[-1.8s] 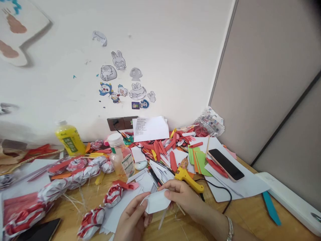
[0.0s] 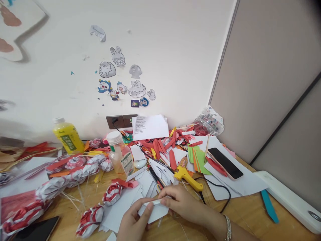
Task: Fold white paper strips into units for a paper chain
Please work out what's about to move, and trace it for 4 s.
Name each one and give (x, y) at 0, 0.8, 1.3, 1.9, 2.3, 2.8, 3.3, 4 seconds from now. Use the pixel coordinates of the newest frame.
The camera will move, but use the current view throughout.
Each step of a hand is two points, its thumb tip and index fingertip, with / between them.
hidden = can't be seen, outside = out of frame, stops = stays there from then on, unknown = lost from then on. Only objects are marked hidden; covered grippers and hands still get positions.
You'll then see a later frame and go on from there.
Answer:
white folded paper strip: (156, 209) (157, 208) (157, 209) (158, 208) (158, 206) (157, 205) (158, 205) (158, 202)
left hand: (153, 201)/(154, 200) (153, 201)/(155, 199) (154, 200)/(157, 201) (153, 199)/(154, 202) (151, 198)/(152, 204) (151, 198)/(152, 205) (151, 198)/(152, 207) (148, 199)/(151, 193)
right hand: (159, 201)/(158, 205) (161, 200)/(159, 203) (162, 198)/(160, 203) (162, 196)/(161, 201) (163, 195)/(162, 199) (164, 195)/(162, 199) (163, 195)/(162, 199) (164, 191)/(162, 196)

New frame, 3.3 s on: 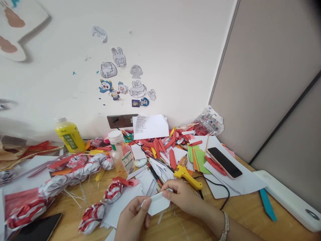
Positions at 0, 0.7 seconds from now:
left hand: (152, 196)/(153, 204) (149, 196)/(152, 192)

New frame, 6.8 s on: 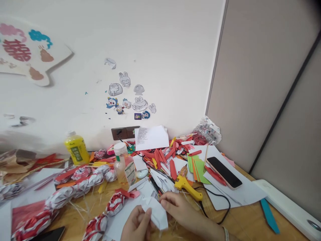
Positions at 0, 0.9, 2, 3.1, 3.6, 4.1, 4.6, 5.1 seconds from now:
white folded paper strip: (156, 212) (157, 201) (156, 205) (159, 204) stops
right hand: (160, 203)/(159, 208) (162, 203)/(159, 202) (160, 225)/(161, 224) (163, 217)/(158, 199) (163, 218)/(158, 202) (165, 217)/(159, 197) (167, 200)/(166, 188) (164, 208)/(162, 194)

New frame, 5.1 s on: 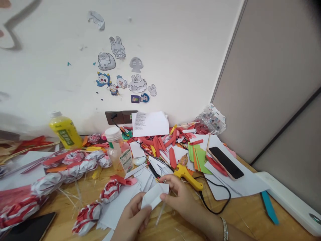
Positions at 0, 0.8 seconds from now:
left hand: (156, 204)/(153, 204) (158, 202)/(154, 215)

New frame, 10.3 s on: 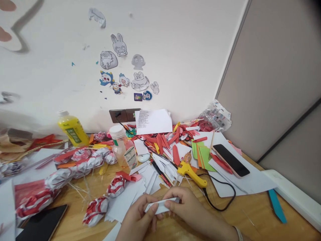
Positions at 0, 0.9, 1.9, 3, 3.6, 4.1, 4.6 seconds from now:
white folded paper strip: (161, 206) (162, 205) (161, 204) (164, 216) (160, 200) (163, 193) (164, 196)
right hand: (164, 204)/(162, 206) (166, 200)/(164, 207) (167, 195)/(166, 206) (165, 208)/(167, 217) (170, 188)/(165, 193) (171, 192)/(168, 188) (169, 195)/(167, 190)

